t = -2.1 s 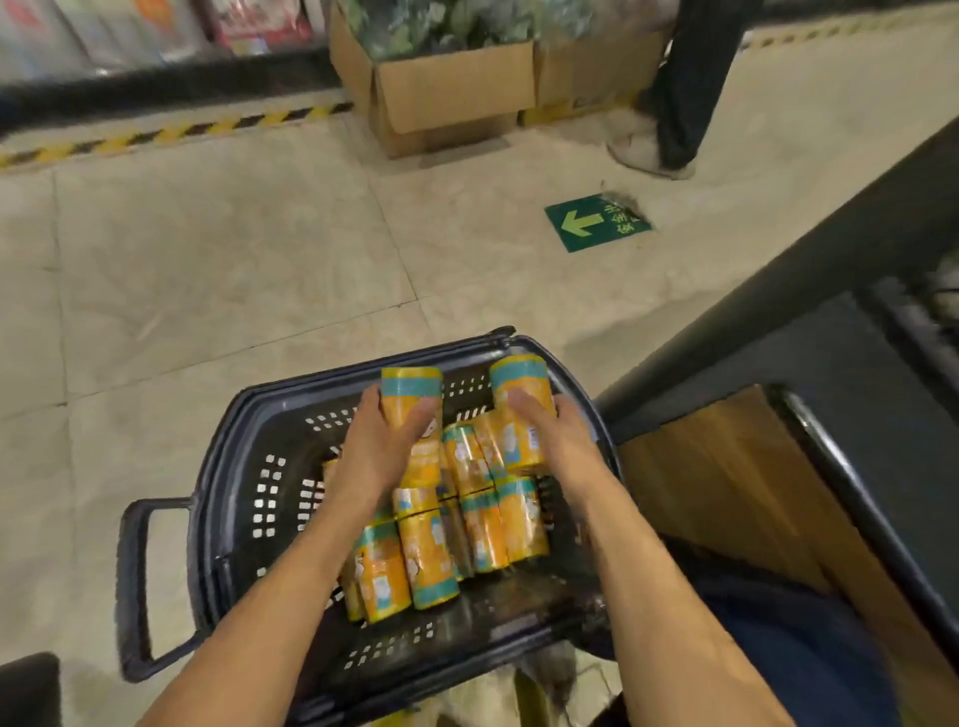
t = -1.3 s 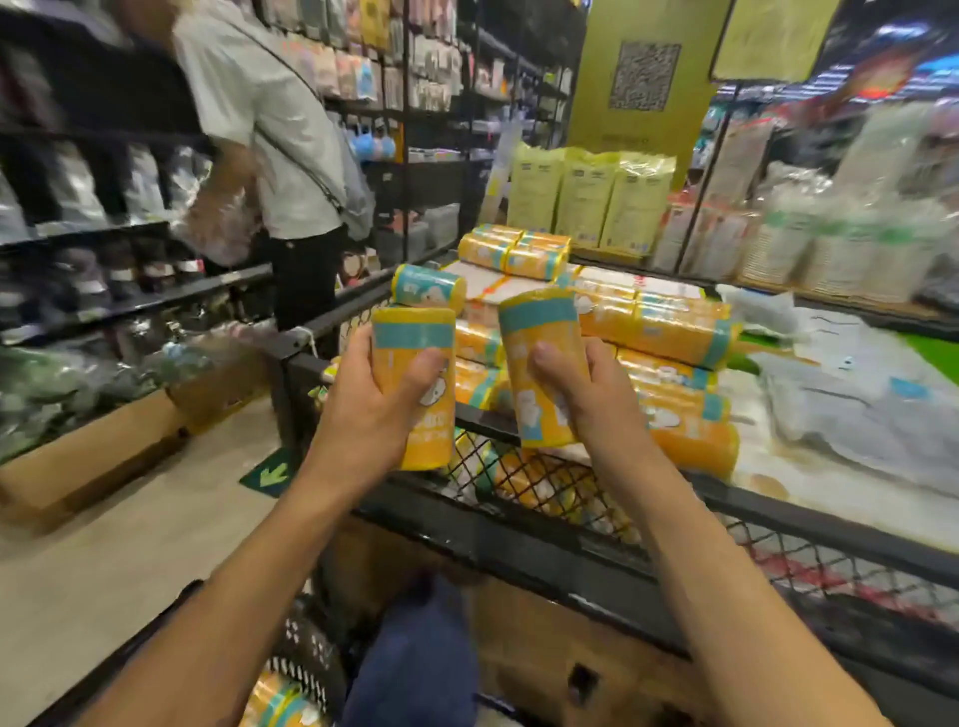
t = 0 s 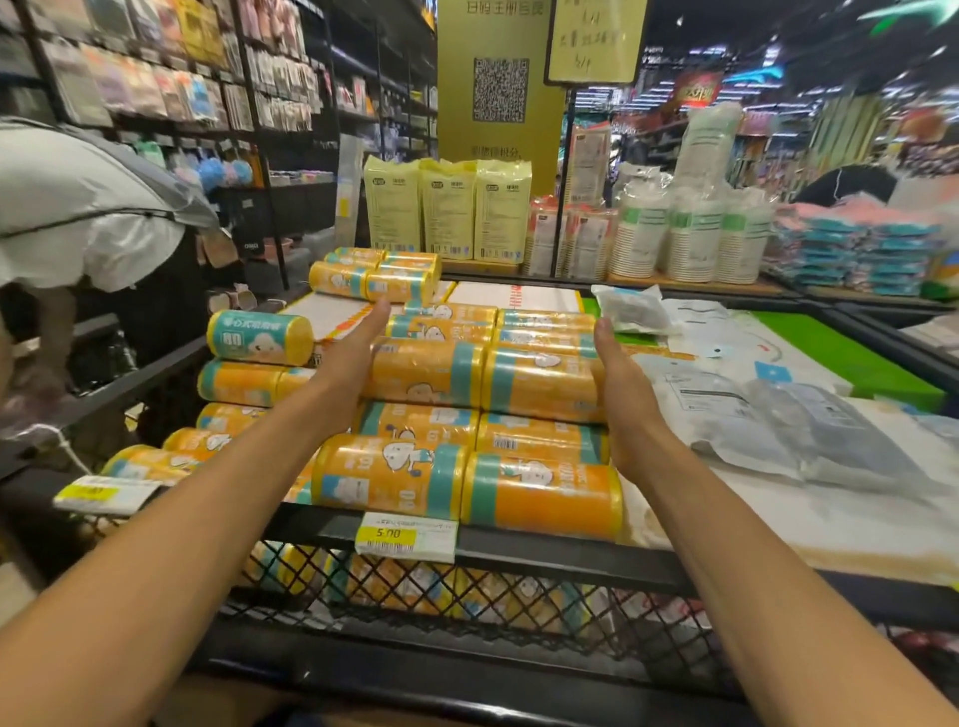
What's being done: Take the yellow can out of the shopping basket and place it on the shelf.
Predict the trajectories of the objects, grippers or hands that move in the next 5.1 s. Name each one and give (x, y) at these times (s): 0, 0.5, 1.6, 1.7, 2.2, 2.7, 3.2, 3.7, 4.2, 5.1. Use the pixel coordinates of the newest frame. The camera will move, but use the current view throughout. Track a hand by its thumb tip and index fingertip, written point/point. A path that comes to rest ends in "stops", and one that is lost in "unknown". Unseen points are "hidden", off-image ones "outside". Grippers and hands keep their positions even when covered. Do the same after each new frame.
yellow can with teal band: outside outside outside outside outside outside outside outside (182, 491) (408, 403)
yellow can with teal band: outside outside outside outside outside outside outside outside (399, 455) (536, 419)
left hand: (393, 302)/(419, 334) (399, 321)/(394, 325) outside outside outside outside outside outside (228, 482)/(215, 406) (396, 364)/(368, 326)
right hand: (595, 313)/(572, 334) (568, 330)/(583, 329) outside outside outside outside outside outside (349, 415)/(386, 450) (596, 356)/(587, 353)

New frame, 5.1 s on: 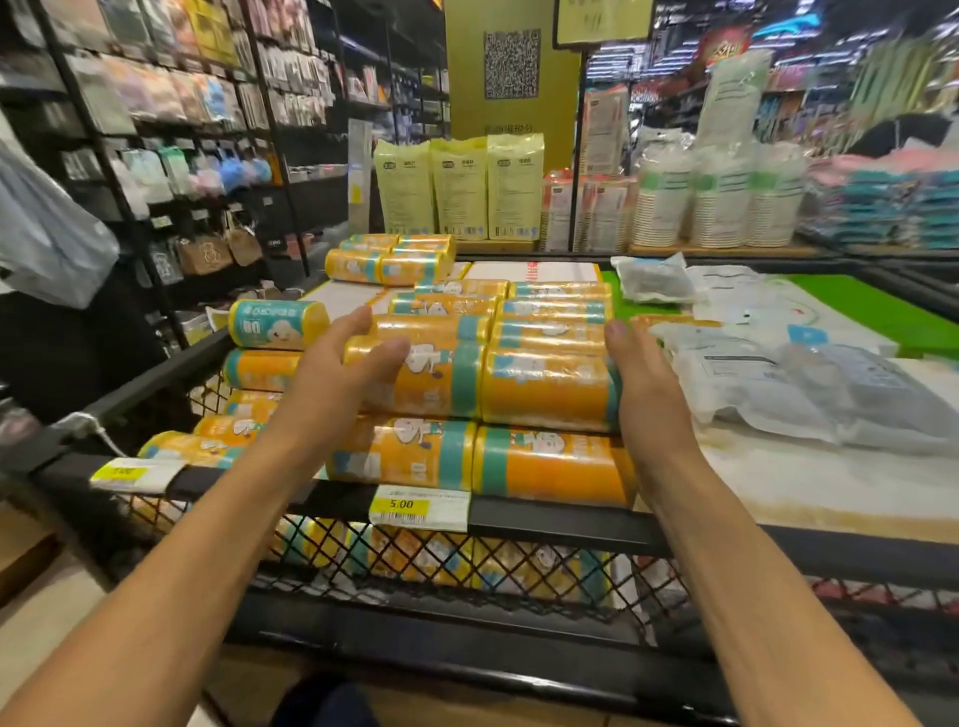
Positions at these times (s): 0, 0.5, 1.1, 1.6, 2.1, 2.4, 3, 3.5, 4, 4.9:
yellow can with teal band: outside outside outside outside outside outside outside outside (69, 479) (463, 249)
yellow can with teal band: outside outside outside outside outside outside outside outside (304, 425) (561, 240)
left hand: (402, 337)/(375, 302) (380, 335)/(355, 298) outside outside outside outside outside outside (143, 536)/(134, 424) (457, 273)/(461, 222)
right hand: (607, 317)/(600, 319) (587, 292)/(613, 270) outside outside outside outside outside outside (273, 433)/(343, 386) (545, 276)/(559, 230)

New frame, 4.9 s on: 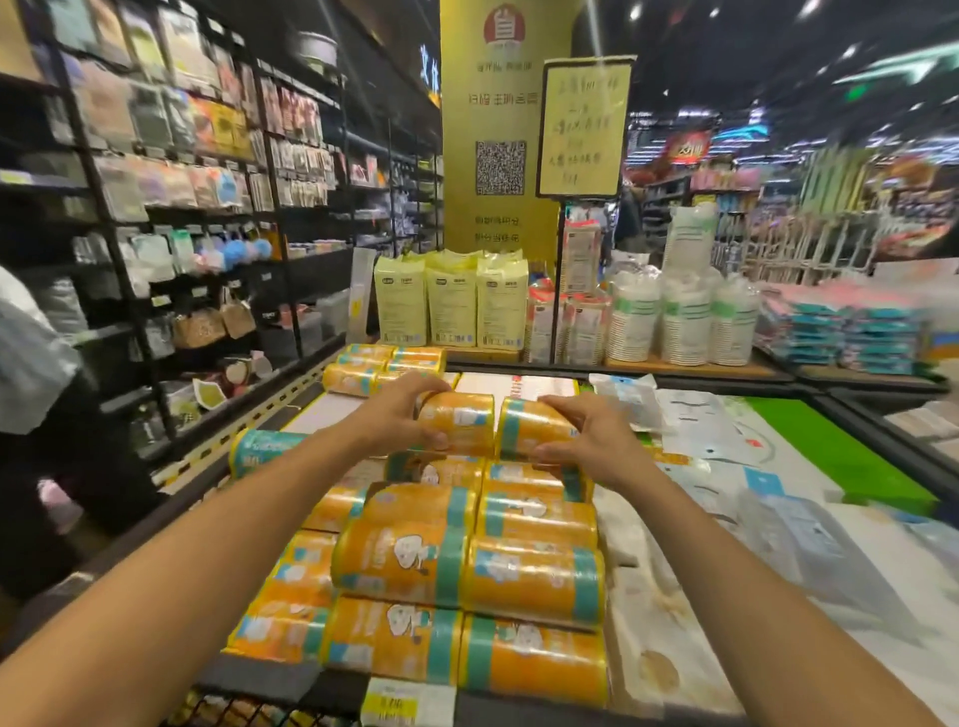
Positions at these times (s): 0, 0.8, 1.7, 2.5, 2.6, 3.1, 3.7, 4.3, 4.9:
yellow can with teal band: outside outside outside outside outside outside outside outside (395, 421)
yellow can with teal band: outside outside outside outside outside outside outside (180, 712) (541, 445)
left hand: (448, 441)/(453, 390) (401, 395)/(396, 375) outside outside outside outside outside outside (430, 473)/(415, 395)
right hand: (526, 456)/(538, 402) (504, 391)/(517, 378) outside outside outside outside outside outside/(183, 648) (503, 496)/(537, 417)

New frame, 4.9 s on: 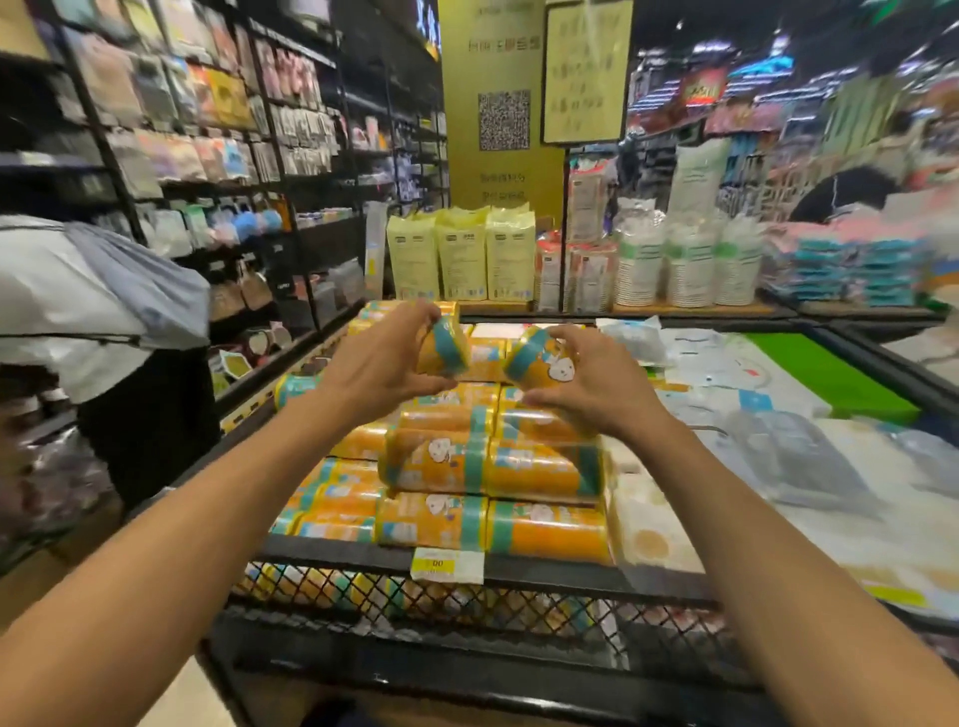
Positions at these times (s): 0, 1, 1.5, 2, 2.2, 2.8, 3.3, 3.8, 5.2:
yellow can with teal band: (423, 346) (457, 379) (452, 364) stops
yellow can with teal band: (548, 360) (548, 383) (537, 385) stops
yellow can with teal band: outside outside outside outside outside outside outside outside (260, 518)
yellow can with teal band: outside outside outside outside outside outside outside outside (430, 507)
left hand: (456, 384)/(439, 320) (450, 349)/(439, 355) (400, 342)/(391, 336) (47, 649)/(50, 627) outside outside outside outside (283, 494)/(233, 461)
right hand: (517, 399)/(544, 337) (551, 350)/(571, 349) (508, 328)/(538, 302) (119, 599)/(133, 565) outside outside outside outside (392, 506)/(438, 457)

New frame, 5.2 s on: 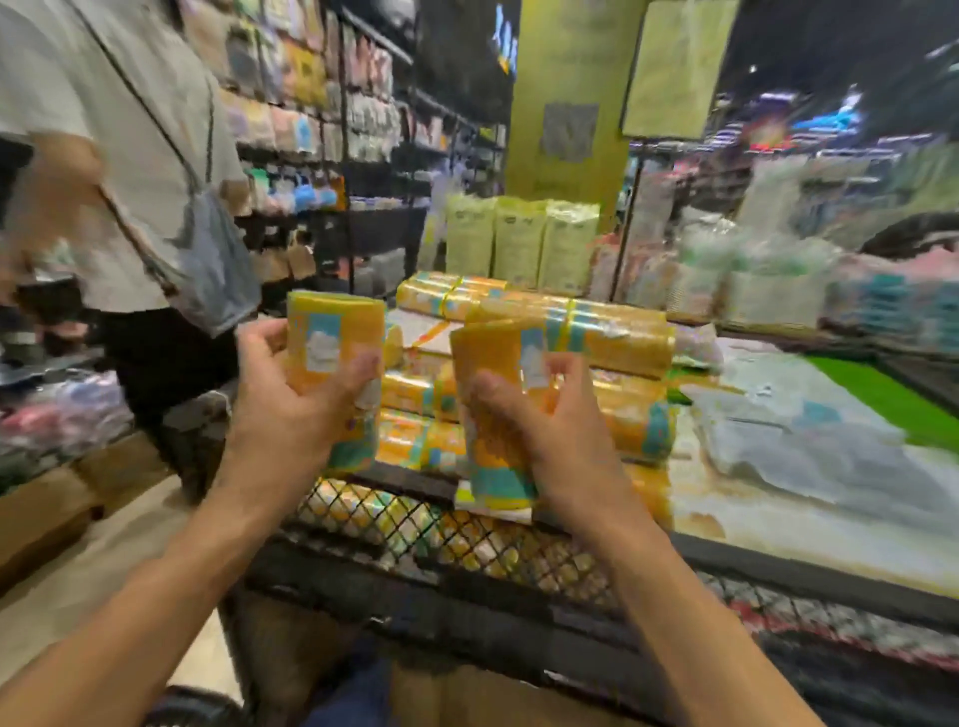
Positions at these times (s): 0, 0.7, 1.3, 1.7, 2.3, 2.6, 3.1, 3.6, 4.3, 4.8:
yellow can with teal band: (336, 381) (520, 333) (508, 341) stops
yellow can with teal band: (503, 412) (616, 353) (606, 360) (614, 360) stops
yellow can with teal band: outside outside outside outside outside outside outside outside outside (54, 535)
yellow can with teal band: outside outside outside outside outside outside outside outside outside (210, 442)
left hand: (367, 353)/(310, 331) (540, 333)/(532, 291) (485, 303)/(488, 306) (450, 301)/(447, 277) outside outside outside outside outside (69, 499)/(48, 486)
right hand: (479, 384)/(518, 365) (583, 350)/(610, 295) (652, 316)/(646, 327) (572, 282)/(590, 253) (58, 623)/(90, 560) outside outside outside outside (187, 428)/(212, 427)

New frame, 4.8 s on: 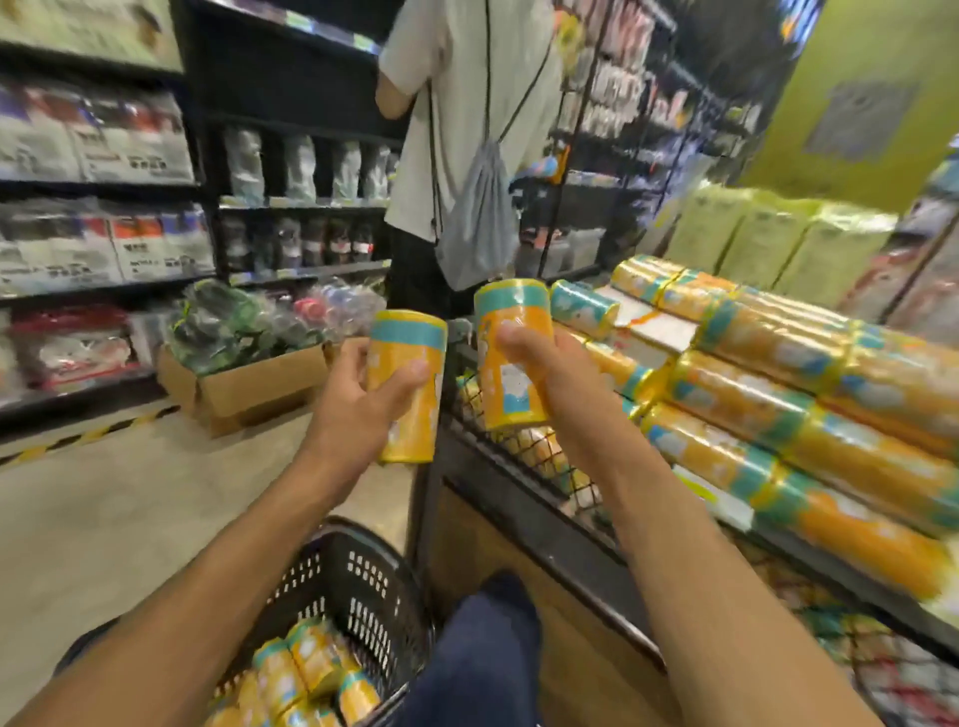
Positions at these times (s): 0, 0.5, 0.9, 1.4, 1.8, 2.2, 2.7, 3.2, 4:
yellow can with teal band: (405, 385) (782, 233) (805, 259) (792, 285) stops
yellow can with teal band: (514, 354) outside outside (954, 312) outside outside hidden hidden hidden
left hand: (426, 364)/(398, 352) (830, 277)/(816, 209) (828, 286)/(864, 239) (832, 304)/(863, 270) (864, 257)/(854, 225) (671, 183)/(670, 189) (253, 402)/(255, 394) (226, 668)/(211, 680) (216, 714)/outside
right hand: (498, 338)/(499, 344) outside (947, 318)/outside (896, 329)/(929, 272) (957, 271)/outside (774, 205)/(778, 199) (329, 382)/(342, 371) (295, 601)/(322, 597) (298, 650)/(326, 654)

